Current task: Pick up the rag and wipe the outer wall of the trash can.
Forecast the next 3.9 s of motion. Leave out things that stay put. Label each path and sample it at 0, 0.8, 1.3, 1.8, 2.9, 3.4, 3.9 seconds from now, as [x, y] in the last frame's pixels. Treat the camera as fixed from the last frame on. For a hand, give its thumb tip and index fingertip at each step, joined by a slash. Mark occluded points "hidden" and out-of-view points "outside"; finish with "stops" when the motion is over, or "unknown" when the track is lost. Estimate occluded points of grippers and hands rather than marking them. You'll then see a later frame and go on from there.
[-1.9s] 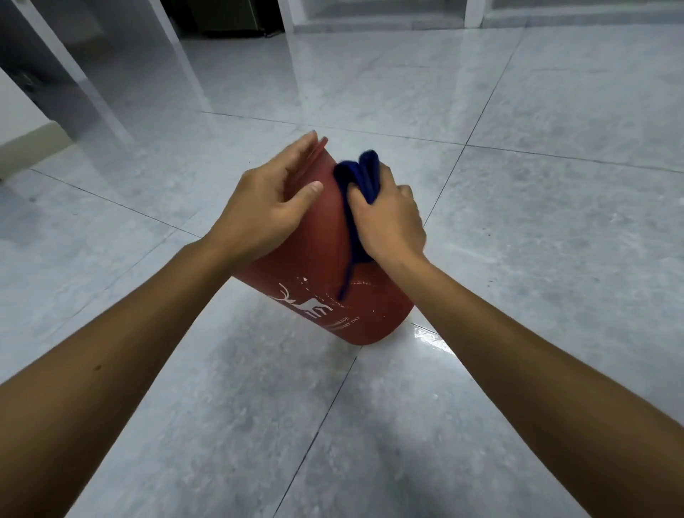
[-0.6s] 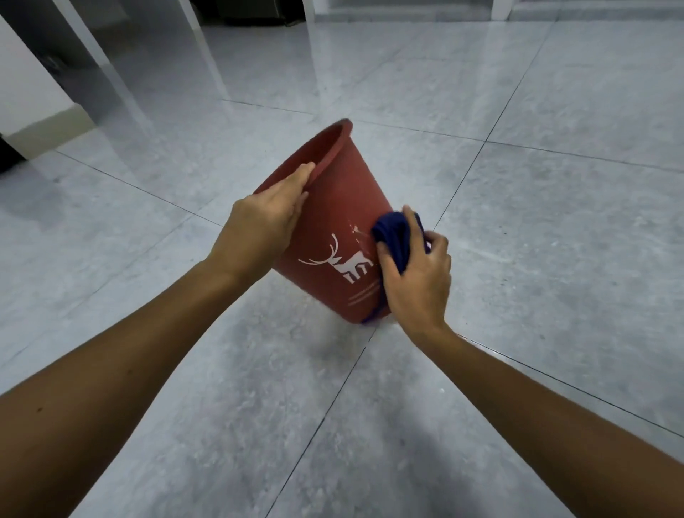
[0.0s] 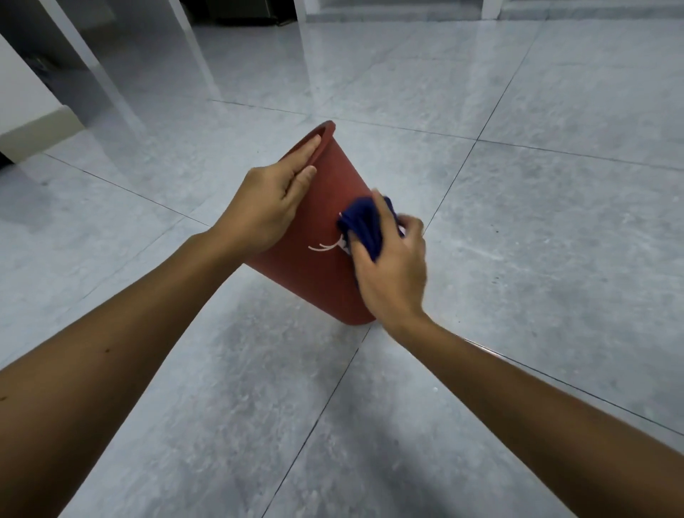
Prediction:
red plastic trash can: [324, 230] [328, 229] [343, 239] [329, 222] [328, 231] [315, 243] [314, 242]
dark blue rag: [366, 222] [370, 187] [370, 170] [370, 197] [415, 225] [376, 209] [383, 228]
left hand: [309, 165]/[318, 130] [301, 163]/[311, 130] [345, 142]/[348, 116] [281, 208]/[285, 167] [261, 237]/[259, 193] [270, 174]/[276, 148] [268, 169]/[277, 147]
right hand: [352, 232]/[377, 188] [361, 163]/[361, 183] [372, 160]/[372, 151] [371, 189]/[378, 178] [412, 215]/[412, 222] [375, 214]/[390, 176] [380, 235]/[396, 192]

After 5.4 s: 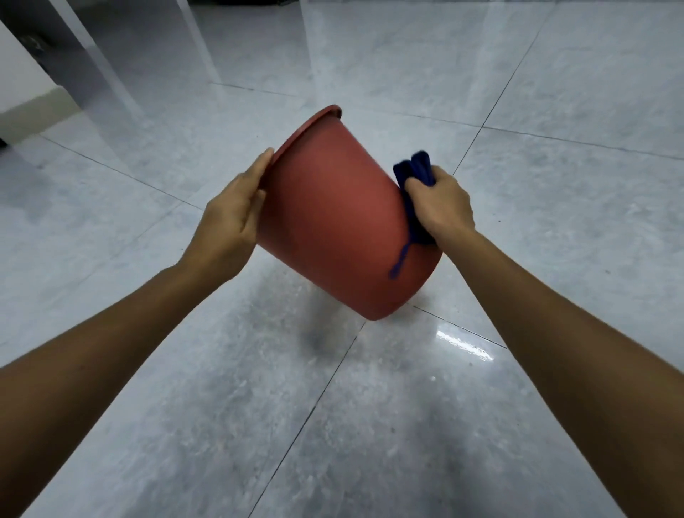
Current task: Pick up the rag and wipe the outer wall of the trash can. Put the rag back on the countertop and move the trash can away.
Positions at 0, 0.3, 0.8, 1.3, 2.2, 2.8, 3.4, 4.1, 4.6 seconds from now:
red plastic trash can: [344, 214] [356, 216] [362, 221] [348, 221] [385, 241] [384, 271] [358, 251] hidden hidden
dark blue rag: [414, 190] [369, 130] [444, 208] [434, 205] [551, 192] [482, 133] [472, 145] [511, 52] hidden
left hand: [263, 188]/[272, 147] [282, 188]/[300, 139] [308, 182]/[335, 128] [290, 191]/[294, 147] [263, 187]/[304, 153] [264, 207]/[291, 165] [273, 187]/[279, 164] [320, 69]/[331, 48] unknown
right hand: [408, 181]/[408, 189] [365, 130]/[375, 107] [444, 203]/[450, 194] [432, 203]/[449, 182] [567, 175]/[539, 173] [484, 130]/[494, 145] [474, 129]/[467, 140] [535, 17]/[504, 33] unknown

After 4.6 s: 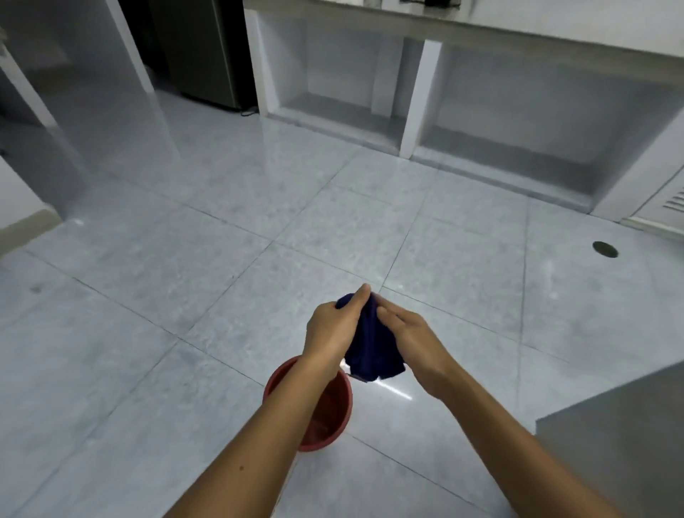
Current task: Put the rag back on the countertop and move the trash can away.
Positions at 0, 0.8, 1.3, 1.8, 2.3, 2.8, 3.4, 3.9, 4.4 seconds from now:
red plastic trash can: [318, 408] [318, 408] [318, 408] [318, 408] [318, 408] [318, 408] [311, 451] outside hidden
dark blue rag: [371, 340] hidden hidden hidden outside hidden hidden hidden hidden

